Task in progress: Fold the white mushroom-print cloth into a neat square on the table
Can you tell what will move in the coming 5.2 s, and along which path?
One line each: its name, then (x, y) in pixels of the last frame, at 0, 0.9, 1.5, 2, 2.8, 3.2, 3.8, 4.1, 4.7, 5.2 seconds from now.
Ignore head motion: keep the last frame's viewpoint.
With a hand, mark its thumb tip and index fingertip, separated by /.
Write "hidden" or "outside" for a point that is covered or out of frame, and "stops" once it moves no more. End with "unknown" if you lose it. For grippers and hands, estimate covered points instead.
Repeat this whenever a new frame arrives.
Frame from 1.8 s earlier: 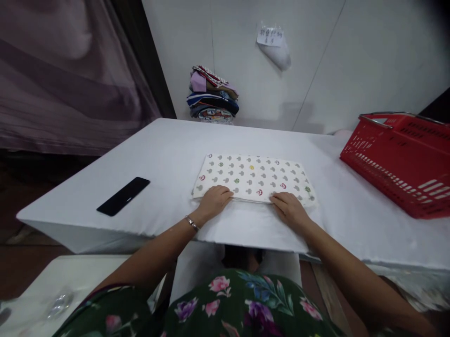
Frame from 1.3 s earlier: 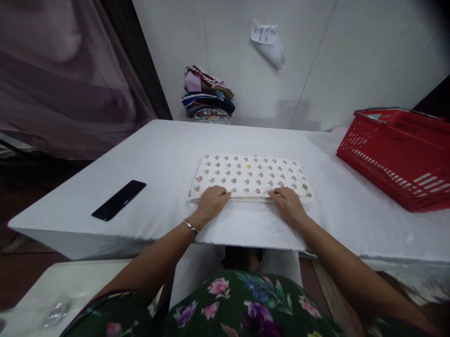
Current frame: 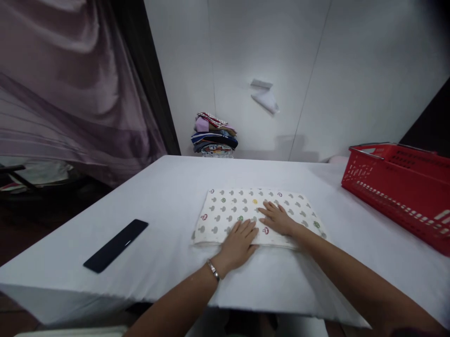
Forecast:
left hand: (257, 246)/(260, 232) (259, 250)/(253, 226) (262, 256)/(253, 227) (260, 254)/(253, 223) (215, 244)/(217, 239) (202, 231)/(196, 245) (199, 232)/(193, 242) (198, 230)/(191, 238) (218, 228)/(215, 215) (229, 207)/(223, 198)
right hand: (261, 219)/(259, 209) (236, 204)/(236, 195) (209, 206)/(211, 196) (200, 218)/(202, 204) (288, 223)/(288, 215) (311, 231)/(313, 223) (312, 235)/(314, 224) (313, 234)/(316, 223) (298, 231)/(300, 221) (273, 200)/(277, 193)

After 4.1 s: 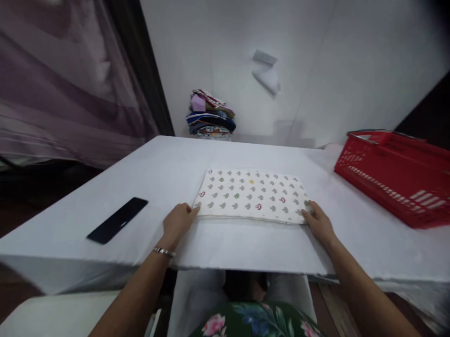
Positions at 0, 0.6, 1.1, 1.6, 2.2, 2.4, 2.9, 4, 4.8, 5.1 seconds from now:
left hand: (198, 207)/(192, 214) (217, 205)/(214, 194) (228, 187)/(222, 179) (236, 176)/(231, 170) (233, 176)/(227, 169) (232, 176)/(227, 169) (248, 182)/(244, 175) (308, 213)/(304, 213) (308, 208)/(303, 215) (308, 208)/(303, 215)
right hand: (305, 211)/(308, 202) (292, 209)/(294, 200) (270, 181)/(274, 175) (274, 184)/(277, 177) (263, 180)/(265, 175) (287, 173)/(287, 170) (305, 191)/(304, 196) (307, 192)/(311, 200) (309, 194)/(311, 198) (310, 192)/(311, 197)

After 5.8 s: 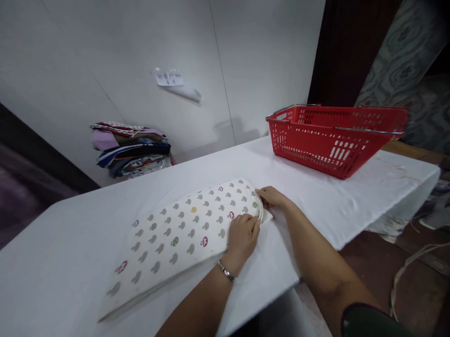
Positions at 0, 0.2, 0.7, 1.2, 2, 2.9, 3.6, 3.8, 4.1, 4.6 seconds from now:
left hand: (257, 222)/(258, 226) (260, 225)/(259, 225) (255, 222)/(258, 221) (254, 220)/(256, 224) (255, 222)/(257, 224) (257, 225)/(256, 212) (251, 223)/(257, 217) (251, 225)/(258, 218) (257, 226)/(259, 213) (255, 226)/(256, 209)
right hand: (254, 192)/(259, 200) (252, 196)/(258, 200) (251, 191)/(256, 196) (253, 195)/(255, 198) (251, 196)/(250, 199) (252, 194)/(253, 193) (255, 200)/(252, 194) (255, 198)/(254, 192) (254, 196)/(253, 192) (251, 192)/(251, 185)

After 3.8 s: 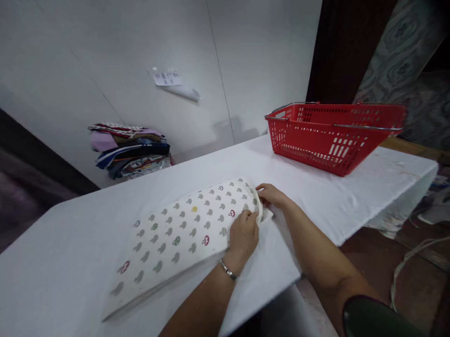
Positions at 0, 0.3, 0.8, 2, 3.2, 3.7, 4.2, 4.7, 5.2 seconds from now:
white mushroom-print cloth: (196, 232) (197, 232) (196, 233) (197, 232) (212, 222) (205, 229) (208, 227) stops
left hand: (252, 223)/(258, 216) (257, 224)/(260, 211) (256, 224)/(256, 207) (246, 220)/(245, 203) (262, 233)/(256, 232) (131, 304)/(138, 292) (117, 291)/(120, 294) (128, 264)/(128, 276) (127, 269)/(124, 276)

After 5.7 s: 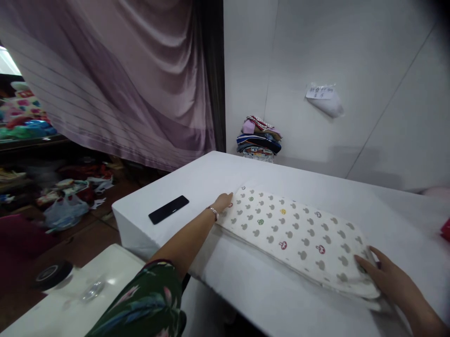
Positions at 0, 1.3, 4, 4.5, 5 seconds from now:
white mushroom-print cloth: (288, 230) (282, 227) stops
left hand: (234, 194)/(232, 202) (256, 199)/(252, 190) stops

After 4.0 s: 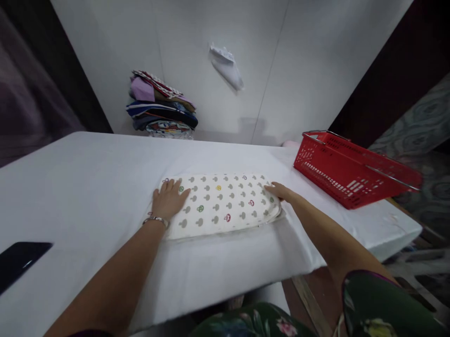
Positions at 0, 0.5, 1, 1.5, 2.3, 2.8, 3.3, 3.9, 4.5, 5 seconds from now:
left hand: (188, 190)/(180, 181) (188, 190)/(180, 181) (185, 191)/(180, 183) (184, 189)/(180, 182) (198, 186)/(190, 177) (198, 186)/(190, 178) (196, 186)/(191, 177) (185, 191)/(178, 183) stops

